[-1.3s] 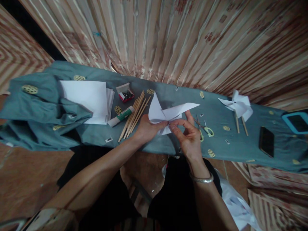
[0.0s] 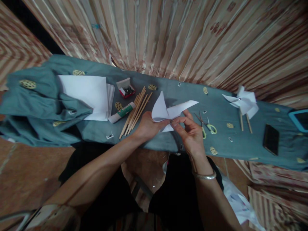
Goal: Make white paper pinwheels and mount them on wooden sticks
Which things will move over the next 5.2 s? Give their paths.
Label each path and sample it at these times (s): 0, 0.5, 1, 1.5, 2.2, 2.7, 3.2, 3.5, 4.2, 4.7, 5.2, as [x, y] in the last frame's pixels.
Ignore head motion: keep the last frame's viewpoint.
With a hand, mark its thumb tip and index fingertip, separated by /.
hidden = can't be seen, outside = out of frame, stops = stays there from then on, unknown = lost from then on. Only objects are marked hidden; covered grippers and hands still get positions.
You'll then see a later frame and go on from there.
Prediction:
right hand: [172, 123]/[173, 124] [173, 123]/[173, 123] [172, 123]/[175, 119] [174, 124]/[181, 111] [173, 126]/[177, 115] [172, 123]/[178, 112] [171, 124]/[178, 112] [170, 122]/[178, 111] [169, 121]/[177, 111] [169, 121]/[176, 112] [171, 122]/[175, 115]

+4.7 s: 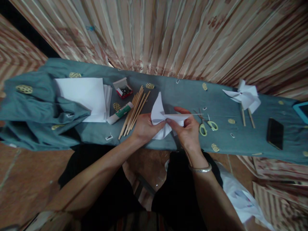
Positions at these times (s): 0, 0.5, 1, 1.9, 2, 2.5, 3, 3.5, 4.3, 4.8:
left hand: [165, 123]/[165, 122] [166, 119]/[165, 115] [167, 120]/[163, 114] [165, 121]/[163, 115] [166, 120]/[163, 115] [165, 119]/[161, 114] [165, 118]/[162, 113] [167, 120]/[165, 117] [167, 119]/[165, 118] [167, 121]/[165, 120]
right hand: [167, 119]/[174, 110] [169, 121]/[173, 114] [178, 116]/[175, 112] [179, 117]/[178, 112] [179, 117]/[179, 112] [177, 117]/[179, 110] [172, 123]/[174, 121] [168, 122]/[168, 120] [167, 122]/[168, 124] [168, 126]/[167, 127]

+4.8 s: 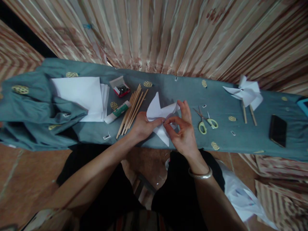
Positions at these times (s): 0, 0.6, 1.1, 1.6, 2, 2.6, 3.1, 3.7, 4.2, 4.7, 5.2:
white paper pinwheel: [162, 116] [161, 113] [159, 111] [161, 111] [163, 112] [163, 112] [163, 112] [156, 104] [155, 103] [159, 106] [160, 107]
left hand: [165, 119]/[163, 118] [163, 116]/[160, 113] [160, 110]/[156, 107] [163, 111]/[158, 108] [164, 113]/[160, 110] [164, 114]/[160, 110] [164, 114]/[159, 111] [156, 106]/[151, 100] [156, 105]/[151, 99] [159, 108]/[155, 105] [162, 110]/[157, 105]
right hand: [165, 124]/[165, 126] [171, 123]/[170, 125] [184, 124]/[182, 119] [171, 130]/[168, 129] [170, 123]/[169, 125] [170, 120]/[169, 123] [169, 120]/[168, 122] [207, 114]/[204, 114] [180, 126]/[176, 123] [184, 123]/[182, 122] [168, 119]/[163, 118]

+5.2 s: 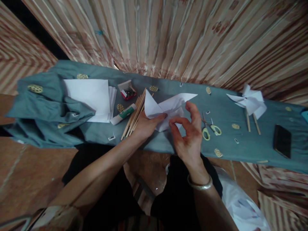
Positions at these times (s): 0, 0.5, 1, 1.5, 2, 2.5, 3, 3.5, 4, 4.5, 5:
white paper pinwheel: [167, 111] [164, 112] [165, 113] [164, 113] [165, 114] [165, 115] [167, 115] [167, 117] [168, 118] [167, 117] [165, 115]
left hand: [168, 115]/[163, 109] [168, 114]/[162, 110] [167, 115]/[162, 112] [168, 116]/[163, 112] [168, 117]/[163, 113] [170, 119]/[165, 112] [170, 119]/[165, 112] [170, 122]/[165, 113] [171, 122]/[166, 117] [168, 120]/[164, 116] [165, 119]/[162, 114]
right hand: [174, 124]/[169, 123] [169, 121]/[167, 121] [168, 121]/[167, 121] [169, 121]/[168, 121] [170, 121]/[170, 121] [170, 121]/[170, 121] [170, 121]/[184, 105] [170, 122]/[187, 104] [171, 122]/[185, 106] [169, 120]/[183, 106] [168, 120]/[182, 105]

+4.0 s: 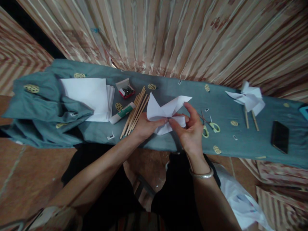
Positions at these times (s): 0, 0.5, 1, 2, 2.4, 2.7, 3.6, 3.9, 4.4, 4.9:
white paper pinwheel: [167, 116] [165, 115] [163, 113] [163, 116] [164, 116] [164, 115] [185, 119] [189, 123] [187, 134] [191, 130]
wooden stick: hidden hidden hidden hidden hidden hidden hidden [146, 100] [165, 109] [169, 119]
left hand: [170, 120]/[164, 115] [166, 118]/[162, 114] [164, 117]/[160, 113] [165, 118]/[160, 113] [165, 120]/[161, 113] [164, 119]/[161, 113] [148, 108]/[150, 104] [145, 107]/[148, 103] [164, 113]/[166, 108] [172, 121]/[173, 118]
right hand: [169, 120]/[183, 103] [168, 118]/[181, 103] [166, 118]/[180, 103] [166, 118]/[180, 103] [166, 118]/[180, 103] [166, 119]/[179, 104] [187, 121]/[202, 108] [192, 125]/[205, 111] [193, 136]/[212, 114] [199, 131]/[214, 111]

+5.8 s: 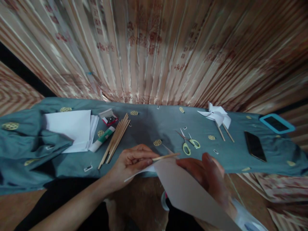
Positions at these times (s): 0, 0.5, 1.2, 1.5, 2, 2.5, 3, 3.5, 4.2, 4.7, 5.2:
white paper pinwheel: [180, 183] [180, 182] [176, 165] [174, 160] [160, 159] [152, 165] [151, 164] [151, 164] [151, 163] stops
wooden stick: [154, 160] [154, 161] [152, 159] [153, 157] [147, 181] [140, 206] [144, 206] [144, 205] [146, 204] [145, 205] [151, 202]
left hand: [154, 160]/[160, 159] [156, 162]/[161, 160] [153, 160]/[160, 157] [153, 160]/[161, 158] [152, 177]/[149, 181] [152, 188]/[149, 185] [152, 184]/[151, 182] [152, 185]/[152, 182] [152, 184]/[152, 181] [150, 182]/[155, 187] [153, 180]/[159, 186]
right hand: [181, 176]/[196, 157] [175, 176]/[199, 155] [180, 164]/[193, 143] [179, 158]/[187, 139] [165, 157]/[161, 144] [155, 162]/[149, 152] [154, 161]/[150, 150] [154, 161]/[149, 151] [154, 160]/[149, 150] [154, 161]/[151, 154] [153, 161]/[151, 155]

